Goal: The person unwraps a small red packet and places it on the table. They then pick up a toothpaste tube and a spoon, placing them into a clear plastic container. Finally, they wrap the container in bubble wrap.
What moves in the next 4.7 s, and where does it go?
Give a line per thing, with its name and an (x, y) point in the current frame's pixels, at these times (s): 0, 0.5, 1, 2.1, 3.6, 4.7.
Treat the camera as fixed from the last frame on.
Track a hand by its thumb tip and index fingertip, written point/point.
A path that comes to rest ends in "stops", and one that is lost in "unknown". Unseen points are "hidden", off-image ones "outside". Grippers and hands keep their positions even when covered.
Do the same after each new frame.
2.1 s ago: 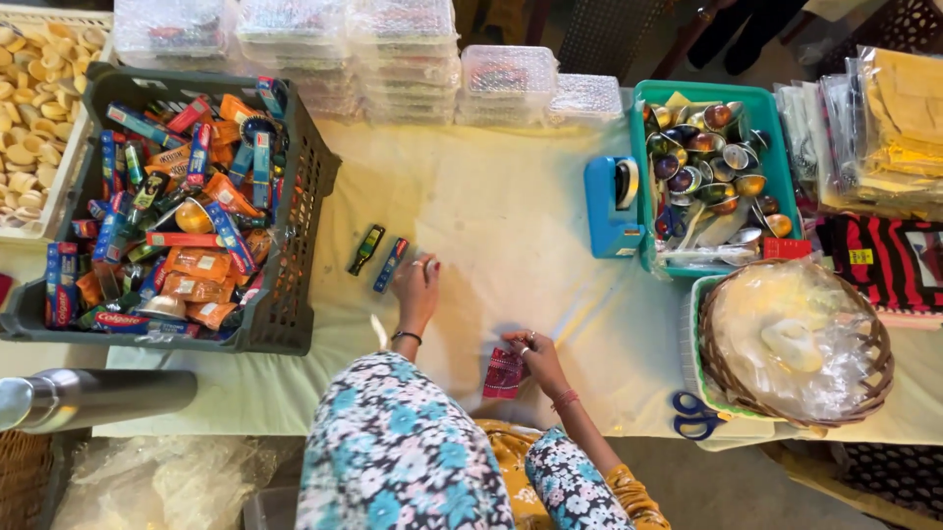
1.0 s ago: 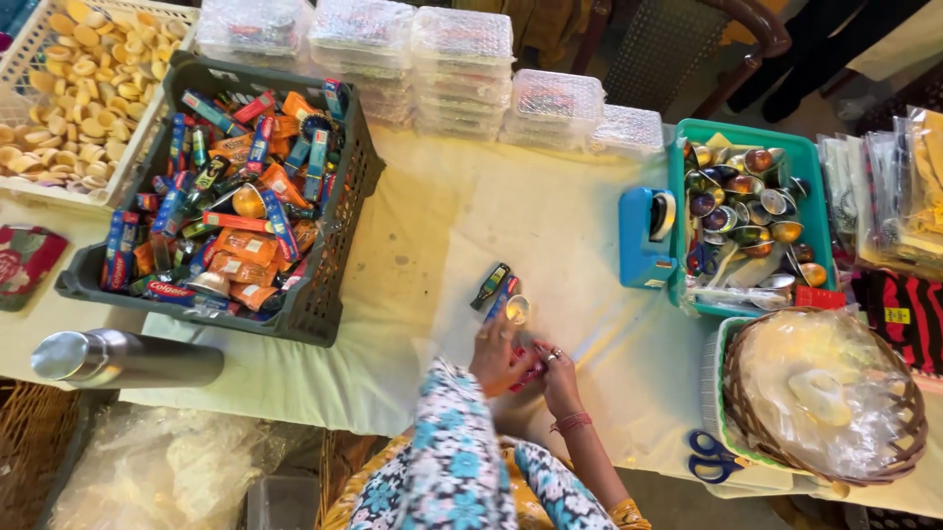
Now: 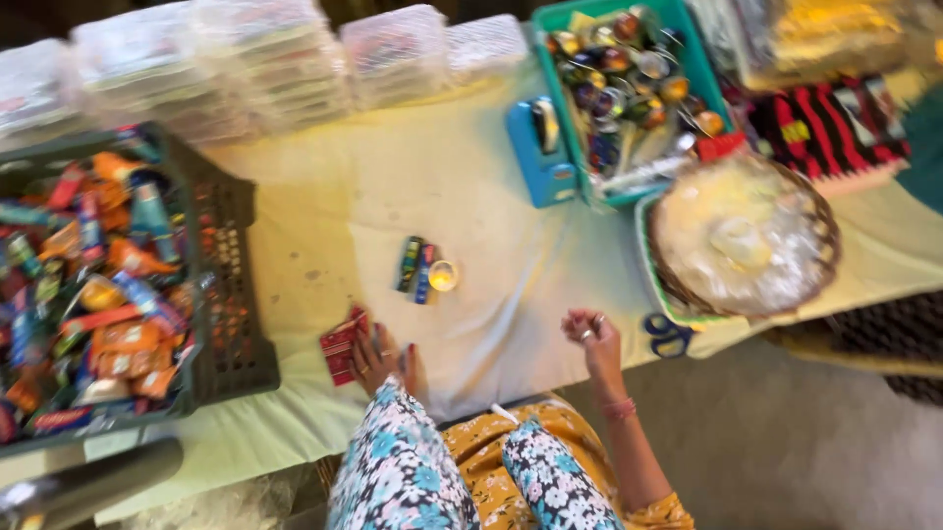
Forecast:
small dark green bottle: (410, 264) (410, 264) (410, 264) (410, 264) (410, 264) (503, 215)
small blue and red toothpaste box: (424, 274) (424, 274) (424, 274) (424, 274) (434, 280) (444, 292)
gold coffee capsule: (442, 275) (442, 275) (442, 275) hidden (451, 271) (466, 300)
small clear plastic bag: hidden hidden (752, 248) (438, 270) (398, 296) (398, 243)
left hand: (413, 346)/(379, 324) (409, 350)/(378, 330) (412, 349)/(380, 328) (425, 294)/(435, 271) (404, 317)/(408, 311) (401, 243)/(417, 241)
right hand: (580, 318)/(573, 314) (684, 230)/(701, 225) (731, 243)/(737, 247) (483, 312)/(487, 289) (435, 282)/(448, 260) (514, 214)/(511, 202)

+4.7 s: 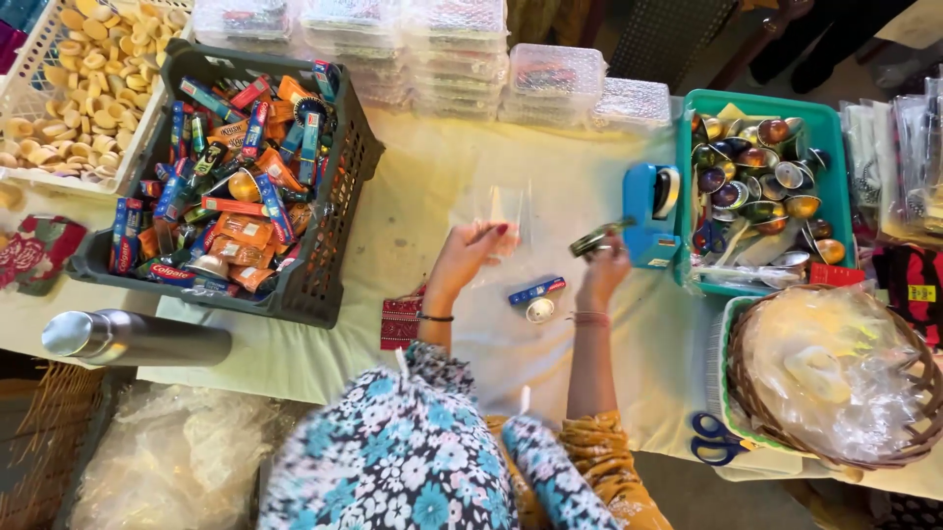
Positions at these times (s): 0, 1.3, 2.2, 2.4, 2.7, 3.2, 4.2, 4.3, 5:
small dark green bottle: (597, 238) (577, 252) (546, 271) (513, 300) (498, 288) (477, 266) (484, 268) (486, 267) (502, 273)
small blue and red toothpaste box: (536, 291) (536, 291) (536, 291) (536, 291) (536, 291) (536, 291) (585, 226) (590, 230) (619, 242)
small clear plastic bag: (497, 228) (529, 269) (543, 315) (535, 311) (523, 297) (499, 271) (513, 264) (517, 266) (529, 281)
left hand: (500, 229)/(514, 232) (531, 278)/(531, 268) (557, 289)/(563, 291) (547, 289)/(555, 287) (527, 275)/(535, 276) (496, 256)/(499, 256) (509, 267)/(501, 263) (511, 268)/(502, 264) (519, 287)/(524, 270)
right hand: (607, 241)/(607, 229) (583, 263)/(595, 224) (575, 252)/(576, 252) (556, 255)/(540, 258) (549, 267)/(553, 258) (571, 274)/(575, 255) (600, 262)/(613, 257) (609, 261)/(624, 256) (610, 259)/(634, 237)

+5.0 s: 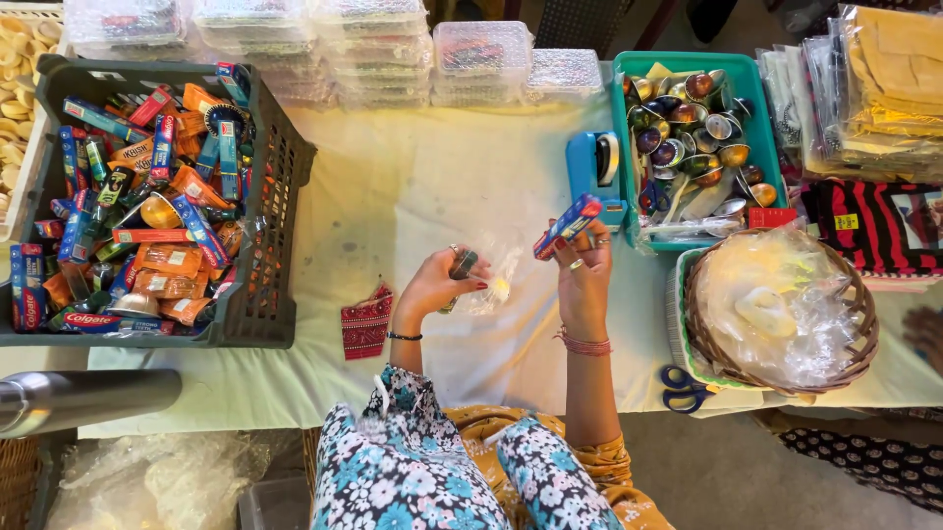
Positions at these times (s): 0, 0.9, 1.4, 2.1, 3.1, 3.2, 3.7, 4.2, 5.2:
small dark green bottle: (460, 271) (460, 290) (468, 296) (467, 292) (437, 279) (440, 278) (457, 292) (450, 291) (454, 277)
small blue and red toothpaste box: (567, 227) (525, 251) (501, 277) (486, 299) (453, 281) (456, 282) (474, 301) (465, 302) (473, 285)
gold coffee capsule: (498, 290) hidden hidden hidden (532, 257) (545, 247) (521, 251) (499, 289) (494, 288)
small clear plastic bag: (488, 275) (484, 294) (493, 299) (492, 305) (468, 278) (474, 277) (491, 302) (481, 301) (481, 286)
left hand: (479, 283)/(481, 266) (487, 288)/(498, 274) (495, 281)/(497, 286) (493, 283)/(500, 279) (465, 278)/(460, 271) (468, 279)/(464, 270) (485, 305)/(481, 289) (475, 296)/(478, 280) (469, 275)/(475, 259)
right hand: (562, 243)/(582, 219) (519, 263)/(550, 211) (514, 257)/(517, 238) (506, 263)/(514, 261) (537, 262)/(542, 243) (549, 247)/(560, 228) (533, 253)/(538, 238) (504, 280)/(505, 260) (503, 282)/(516, 251)

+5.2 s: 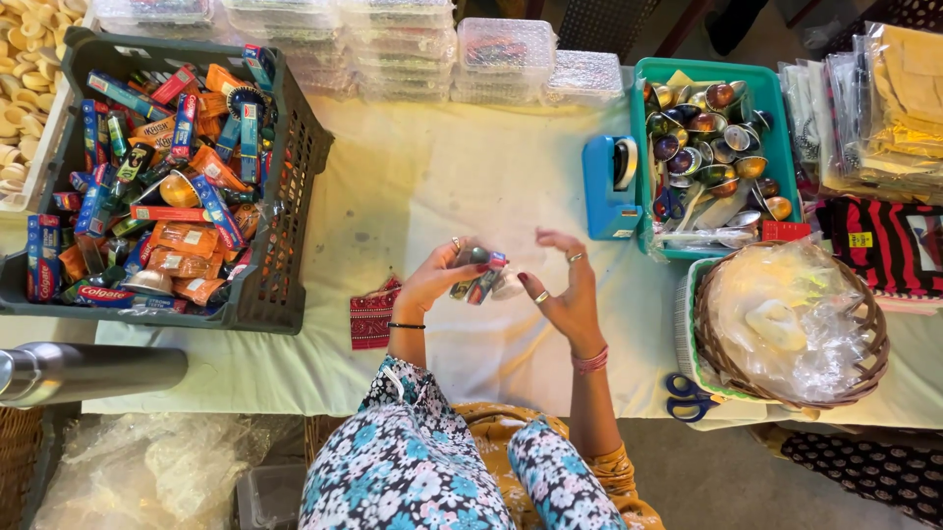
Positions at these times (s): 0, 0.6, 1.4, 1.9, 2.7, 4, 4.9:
small dark green bottle: (467, 271) (478, 276) (487, 263) (476, 269) (447, 273) (463, 285) (459, 284)
small blue and red toothpaste box: (486, 280) (495, 276) (505, 268) (492, 269) (460, 270) (474, 278) (473, 279)
gold coffee capsule: (507, 284) (513, 291) (521, 293) (509, 291) (481, 285) (496, 290) (493, 298)
small clear plastic bag: (494, 281) (501, 276) (521, 264) (510, 265) (471, 263) (488, 272) (481, 273)
left hand: (483, 269)/(489, 254) (479, 254)/(490, 248) (497, 258)/(499, 244) (484, 243)/(489, 233) (438, 240)/(443, 242) (455, 260)/(444, 245) unknown
right hand: (520, 278)/(535, 247) (525, 278)/(522, 266) (560, 250)/(547, 256) (523, 268)/(519, 260) (513, 283)/(507, 270) (517, 285)/(518, 287) (522, 299)/(519, 294)

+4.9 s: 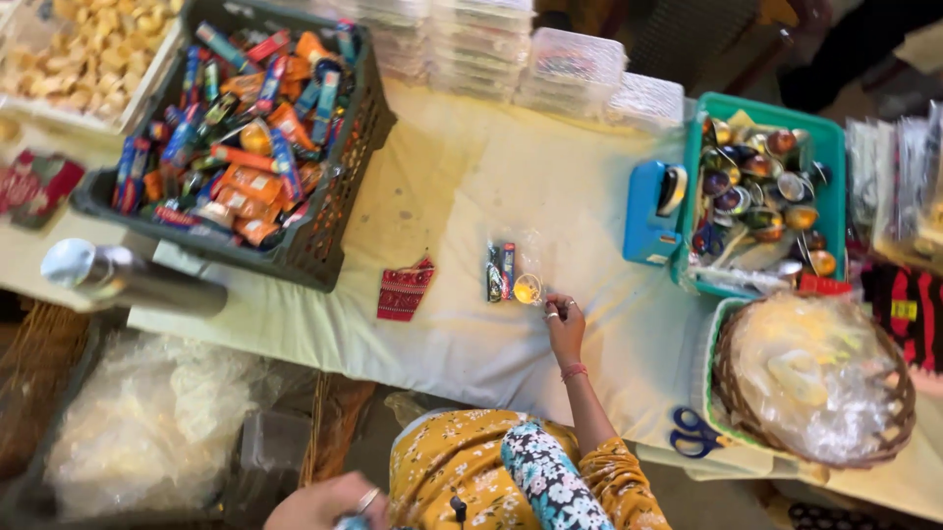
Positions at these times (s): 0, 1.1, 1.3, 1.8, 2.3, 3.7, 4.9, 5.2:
small dark green bottle: (494, 274) (494, 274) (494, 274) (494, 274) (494, 274) (494, 274) (541, 239) (511, 242)
small blue and red toothpaste box: (507, 271) (507, 271) (507, 271) (507, 271) (507, 271) (507, 271) (554, 242) (524, 249)
gold coffee capsule: (526, 289) (526, 289) (526, 289) (526, 289) hidden hidden (552, 269) (523, 277)
small clear plastic bag: (517, 268) (517, 268) (517, 268) (517, 268) (517, 268) (517, 268) (564, 249) (537, 255)
clear plastic container with hinged lid: (270, 456) (270, 456) (270, 456) (260, 407) (492, 261) (498, 308) (481, 284) (480, 276)
right hand: (550, 302)/(548, 296) (558, 308)/(555, 304) (556, 315)/(553, 310) (553, 308)/(551, 303) (523, 298)/(544, 266) (552, 265)/(560, 274) (586, 251)/(584, 250) (559, 258)/(558, 257)

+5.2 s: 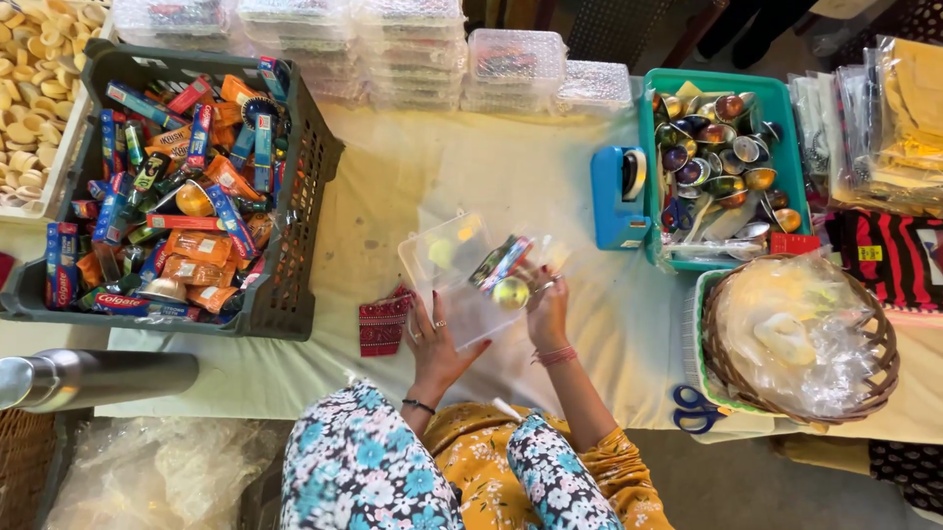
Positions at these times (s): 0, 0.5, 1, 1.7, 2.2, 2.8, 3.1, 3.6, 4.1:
small dark green bottle: (492, 261) (457, 293) stops
small blue and red toothpaste box: (505, 265) (469, 297) stops
gold coffee capsule: (510, 293) (473, 323) (471, 325) (464, 321) stops
small clear plastic bag: (520, 269) (482, 301) (480, 306) (477, 309) stops
left hand: (487, 351)/(438, 294) (461, 312)/(447, 296) (466, 312)/(439, 286) (473, 329)/(458, 303) (458, 335)/(453, 326) (461, 332)/(456, 314) (473, 346)/(467, 325) (464, 359)/(458, 335) (471, 351)/(459, 331)
right hand: (542, 268)/(540, 267) (512, 297)/(510, 292) (508, 299)/(519, 287) (502, 306)/(506, 295) (491, 311)/(497, 285) stops

